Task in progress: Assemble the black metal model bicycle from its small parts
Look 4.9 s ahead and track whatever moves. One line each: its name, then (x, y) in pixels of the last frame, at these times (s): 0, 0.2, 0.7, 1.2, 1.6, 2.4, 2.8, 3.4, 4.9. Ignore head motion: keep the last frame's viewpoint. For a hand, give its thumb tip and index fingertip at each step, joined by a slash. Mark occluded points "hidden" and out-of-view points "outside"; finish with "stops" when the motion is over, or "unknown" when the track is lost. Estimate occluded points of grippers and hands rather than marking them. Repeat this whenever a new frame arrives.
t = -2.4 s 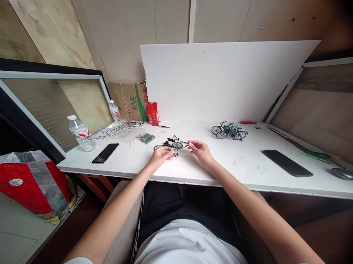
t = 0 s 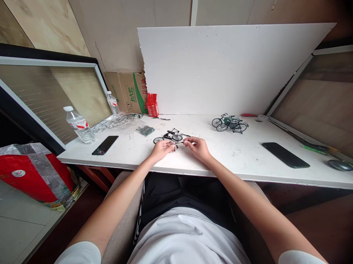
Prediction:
right hand: (185, 141)/(184, 143) (184, 141)/(184, 145) (183, 141)/(186, 148) (185, 140)/(190, 150) (183, 145)/(184, 149) (183, 143)/(185, 148) (182, 144)/(179, 144) stops

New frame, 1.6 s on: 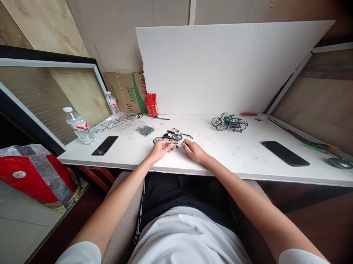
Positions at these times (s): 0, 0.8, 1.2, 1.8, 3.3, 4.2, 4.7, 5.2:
right hand: (183, 145)/(184, 149) (183, 143)/(184, 148) (182, 144)/(179, 144) stops

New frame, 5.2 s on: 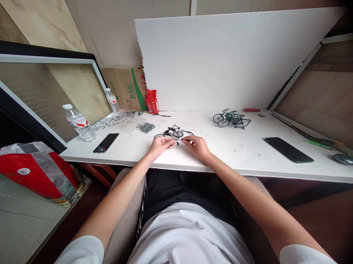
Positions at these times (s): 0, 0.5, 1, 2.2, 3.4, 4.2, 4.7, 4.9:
right hand: (183, 141)/(181, 141) (182, 142)/(184, 148) (182, 145)/(181, 142) (181, 142)/(183, 150) (182, 140)/(183, 144) (179, 140)/(182, 143) (183, 141)/(179, 139) (183, 142)/(178, 138)

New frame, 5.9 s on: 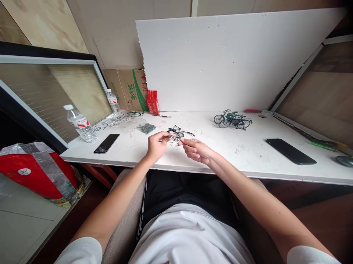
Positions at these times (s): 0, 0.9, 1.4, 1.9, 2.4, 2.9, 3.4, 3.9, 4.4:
small black screwdriver: (182, 141) (182, 138) (182, 139) (184, 141) (187, 133) (188, 137) stops
left hand: (170, 136)/(173, 137) (173, 138)/(173, 138) (171, 139)/(173, 139) (175, 138)/(174, 138) (180, 135)/(180, 135) (186, 141)/(186, 143) (186, 142)/(186, 144) (186, 142)/(186, 143) (184, 140)/(184, 140)
right hand: (181, 138)/(180, 146) (182, 141)/(180, 143) (181, 139)/(179, 146) (183, 138)/(183, 144) (190, 132)/(190, 139) (187, 136)/(188, 142) stops

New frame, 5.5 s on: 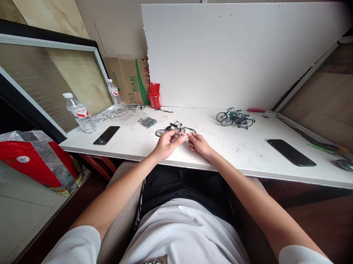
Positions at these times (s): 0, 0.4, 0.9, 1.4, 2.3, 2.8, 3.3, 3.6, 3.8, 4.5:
small metal bicycle part: (180, 136) (177, 139) (181, 138) (182, 137) (185, 136) (186, 134) (187, 133) (187, 133) (187, 133) (192, 130)
left hand: (187, 137)/(186, 137) (186, 140)/(184, 140) (183, 142)/(187, 140) (181, 141)/(180, 139) (175, 141)/(174, 132) (173, 142)/(172, 133) (173, 142)/(174, 137) stops
right hand: (187, 133)/(188, 139) (189, 131)/(192, 139) (183, 138)/(184, 141) (185, 136)/(185, 136) (187, 133)/(186, 139) (188, 131)/(189, 137) (191, 130)/(190, 134) (190, 130)/(191, 135) (190, 130)/(191, 135) (196, 126)/(194, 131)

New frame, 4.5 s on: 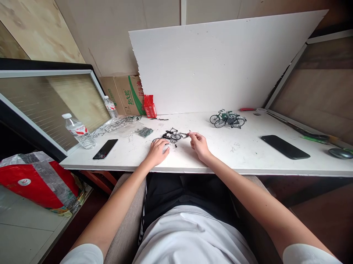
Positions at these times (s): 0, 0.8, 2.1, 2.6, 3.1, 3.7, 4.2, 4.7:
black model bicycle frame: (170, 135) (173, 135) (158, 143) (157, 145) (165, 148) (169, 147) (169, 140) (170, 139)
small black screwdriver: hidden hidden hidden hidden (190, 135) (192, 135) (195, 128) (194, 132)
small metal bicycle part: (185, 136) (190, 136) (187, 145) (184, 145) stops
left hand: (169, 148)/(171, 144) (177, 135)/(178, 134) (153, 136)/(153, 133) (156, 135)/(156, 132) (169, 139)/(168, 136) (172, 140)/(171, 139) stops
right hand: (189, 132)/(188, 137) (192, 130)/(191, 135) (183, 145)/(184, 144) (190, 137)/(191, 140) (189, 140)/(189, 139) (195, 137)/(200, 138) (183, 137)/(198, 136) (181, 137)/(195, 137)

